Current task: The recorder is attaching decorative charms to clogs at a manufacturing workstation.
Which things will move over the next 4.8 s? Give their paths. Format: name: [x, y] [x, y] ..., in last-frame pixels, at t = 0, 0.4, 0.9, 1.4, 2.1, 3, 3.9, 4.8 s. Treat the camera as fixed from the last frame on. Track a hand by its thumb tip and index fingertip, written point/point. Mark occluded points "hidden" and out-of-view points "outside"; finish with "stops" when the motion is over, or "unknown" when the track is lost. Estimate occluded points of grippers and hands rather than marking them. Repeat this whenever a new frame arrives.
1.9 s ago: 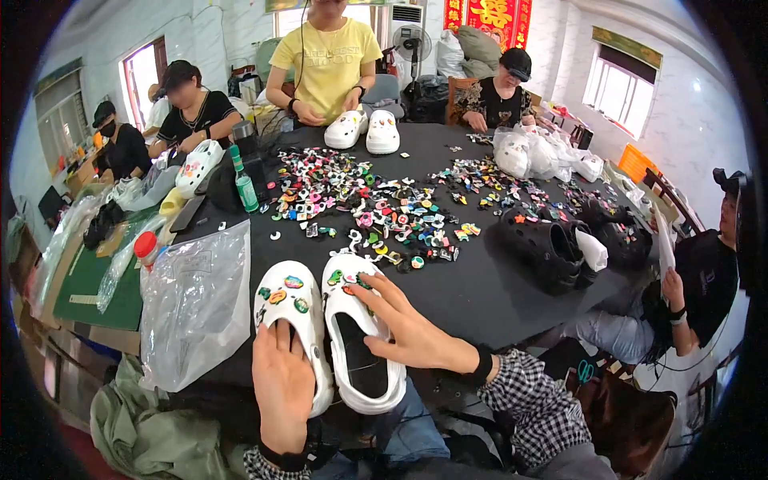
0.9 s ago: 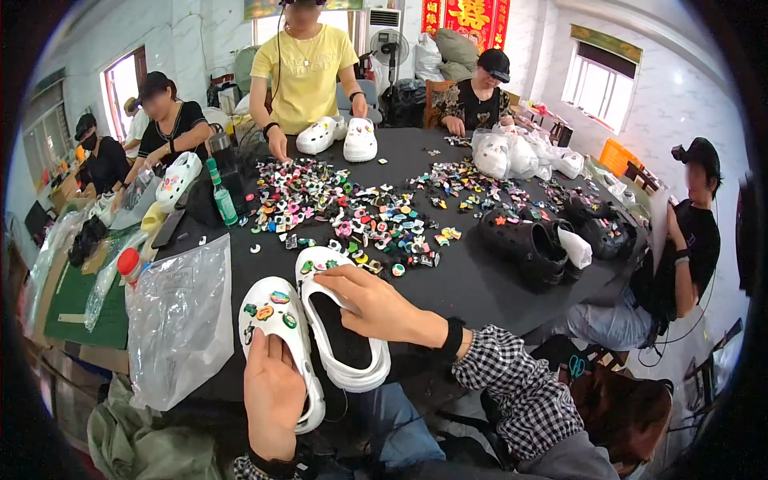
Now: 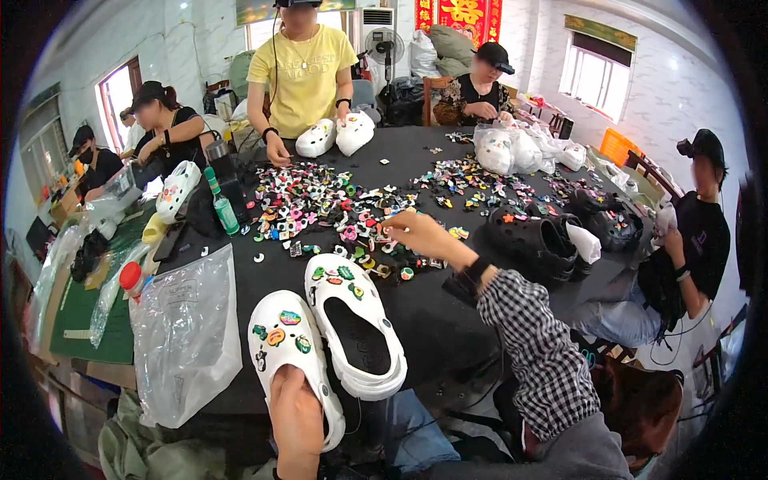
white clog with panda and orange charms: [292, 360] [293, 359] [292, 359] [291, 362] [290, 363] [292, 366] [295, 370] [307, 372]
small colorful shoe charm: hidden hidden hidden [403, 203] [332, 258] hidden [289, 343] [309, 347]
left hand: [293, 372]/[294, 350] [297, 387]/[306, 377] [305, 393]/[312, 394] [309, 399]/[314, 390] [286, 369]/[294, 351] [305, 381]/[297, 352] [316, 383]/[303, 355] [336, 387]/[326, 364]
right hand: [391, 234]/[384, 227] [412, 224]/[402, 220] [413, 207]/[406, 206] [403, 203]/[400, 203] [338, 263]/[328, 260] [319, 342]/[300, 337] [296, 339]/[289, 328] [310, 347]/[276, 304]

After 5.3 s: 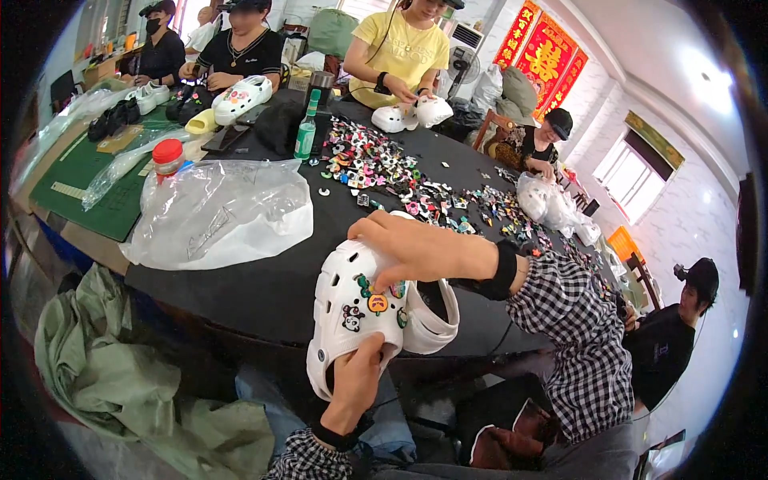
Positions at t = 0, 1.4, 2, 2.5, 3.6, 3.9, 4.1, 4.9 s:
white clog with panda and orange charms: [356, 314] [350, 316] [361, 307] [335, 349] [351, 302] [350, 288] [364, 275] [356, 291]
white clog with green charms: [427, 306] [427, 306] [427, 306] hidden [424, 276] [415, 291] [425, 292] [434, 289]
clear plastic bag: [223, 214] [234, 229] [233, 77] [147, 151] [145, 141] stops
left hand: [378, 335]/[378, 315] [374, 323]/[379, 316] [388, 327]/[394, 315] [379, 342]/[386, 335] [355, 324]/[359, 306] [334, 308]/[351, 298] [342, 275]/[360, 281] [224, 375]/[224, 356]
right hand: [379, 288]/[359, 239] [297, 273]/[297, 252] [215, 57]/[215, 29] [192, 156]/[170, 146] [407, 359]/[403, 332] [399, 386]/[376, 375] [397, 383]/[377, 368] [390, 359]/[393, 338]

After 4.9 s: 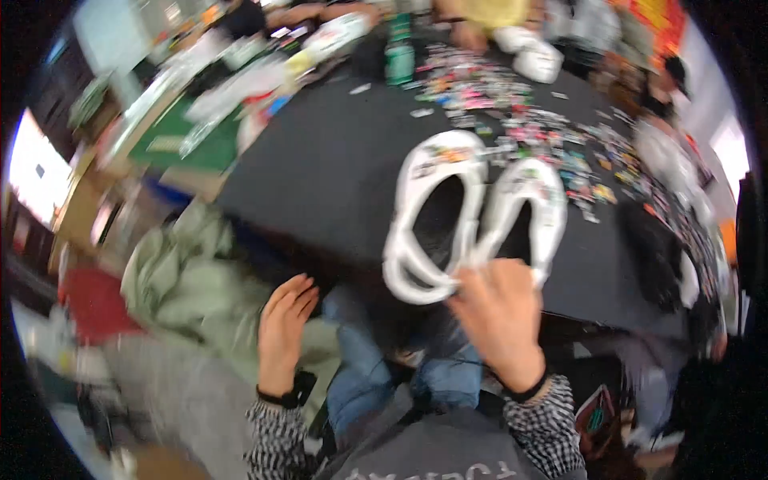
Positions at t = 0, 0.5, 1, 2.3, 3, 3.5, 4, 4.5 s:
white clog with panda and orange charms: [434, 216] [427, 227] [457, 213] hidden hidden hidden hidden hidden
white clog with green charms: [523, 226] [463, 231] [467, 183] hidden hidden hidden hidden hidden
green woven sack: [294, 348] [293, 369] [299, 363] [252, 379] [254, 372] [244, 347] [206, 337] [231, 355]
left hand: [292, 293]/[300, 276] [279, 369]/[267, 366] [340, 349]/[336, 355] [235, 349]/[245, 350] [280, 390]/[237, 365] [204, 396]/[203, 390] [166, 414]/[170, 397] [166, 375]/[173, 358]
right hand: [461, 300]/[466, 275] [451, 318]/[485, 282] [531, 178]/[544, 171] [278, 379]/[249, 339] [264, 367]/[258, 362] [250, 249]/[250, 264] [225, 213]/[240, 235] [240, 353]/[217, 345]

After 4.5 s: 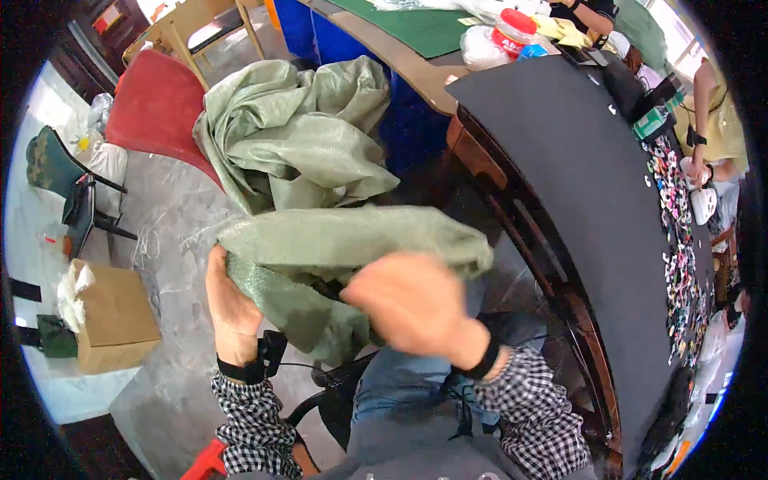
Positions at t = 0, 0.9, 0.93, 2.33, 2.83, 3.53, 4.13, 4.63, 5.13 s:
green woven sack: [336, 270] [299, 263] [305, 259] [335, 226] [333, 239] [341, 234] [362, 235] [452, 312] [452, 312]
clear plastic shoe bag: hidden hidden hidden hidden hidden [352, 283] [721, 139] [629, 208] [627, 212]
left hand: [218, 245]/[245, 228] [169, 228]/[188, 211] [168, 228]/[187, 210] [325, 379]/[314, 363] [315, 396]/[304, 378] [314, 350]/[318, 347] [348, 319]/[349, 301] [466, 354]/[479, 323] [576, 339]/[586, 298]
right hand: [385, 293]/[370, 271] [301, 386]/[289, 379] [301, 389]/[291, 384] [332, 301]/[321, 290] [377, 291]/[374, 278] [376, 282]/[370, 282] unknown

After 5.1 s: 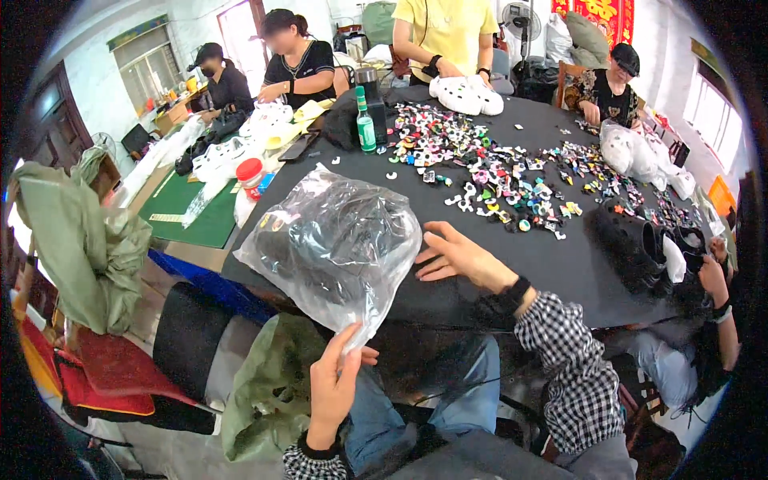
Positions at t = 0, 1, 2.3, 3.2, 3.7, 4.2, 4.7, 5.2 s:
clear plastic shoe bag: [336, 246] [333, 251] [340, 253] [340, 253] [334, 255] [325, 251] [321, 249] [344, 263]
black clog with yellow bar and rainbow charms: [314, 252] [305, 255] [313, 255] [308, 254] [302, 255] [302, 255] [309, 252] [330, 275]
black clog with speech bubble charm: [362, 222] [353, 225] [363, 227] [362, 229] [354, 229] [344, 222] [342, 216] [354, 228]
left hand: [355, 352]/[349, 322] [351, 367]/[356, 342] [334, 365]/[326, 351] [334, 364]/[329, 360] [340, 365]/[339, 366] [365, 364]/[357, 363] [386, 358]/[377, 353] [331, 364]/[331, 359]
right hand: [424, 237]/[419, 233] [429, 293]/[423, 281] [466, 220]/[458, 224] [377, 331]/[378, 324] [379, 342]/[381, 326] [367, 320]/[342, 289] [368, 291]/[337, 241] [409, 308]/[377, 263]

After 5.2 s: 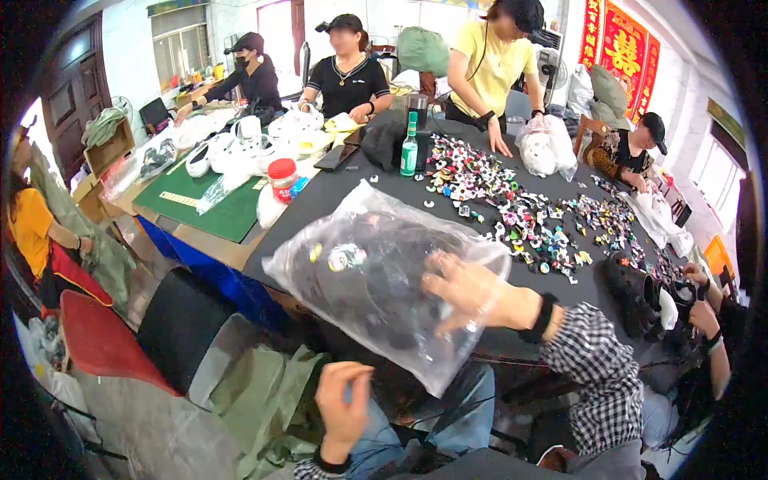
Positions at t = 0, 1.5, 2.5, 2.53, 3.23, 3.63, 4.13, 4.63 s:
clear plastic shoe bag: [384, 278] [296, 257] [363, 197] stops
black clog with yellow bar and rainbow charms: [366, 288] [518, 322] [476, 285] [475, 287] [449, 283] [453, 278] stops
black clog with speech bubble charm: [402, 246] [558, 274] [537, 278] [536, 279] [533, 290] [510, 304] [516, 310] [500, 313]
left hand: [360, 376]/[361, 371] [282, 268]/[263, 219] [464, 370]/[428, 303] [475, 380]/[434, 305] [422, 358]/[414, 305] [496, 377]/[503, 334] [511, 342]/[514, 321] [493, 317]/[506, 311]
right hand: [442, 330]/[421, 283] [585, 341]/[584, 329] [500, 361]/[514, 314] [493, 361]/[507, 312] [542, 361]/[547, 332] [475, 381]/[489, 365] [472, 396]/[479, 381] [477, 412]/[476, 398]

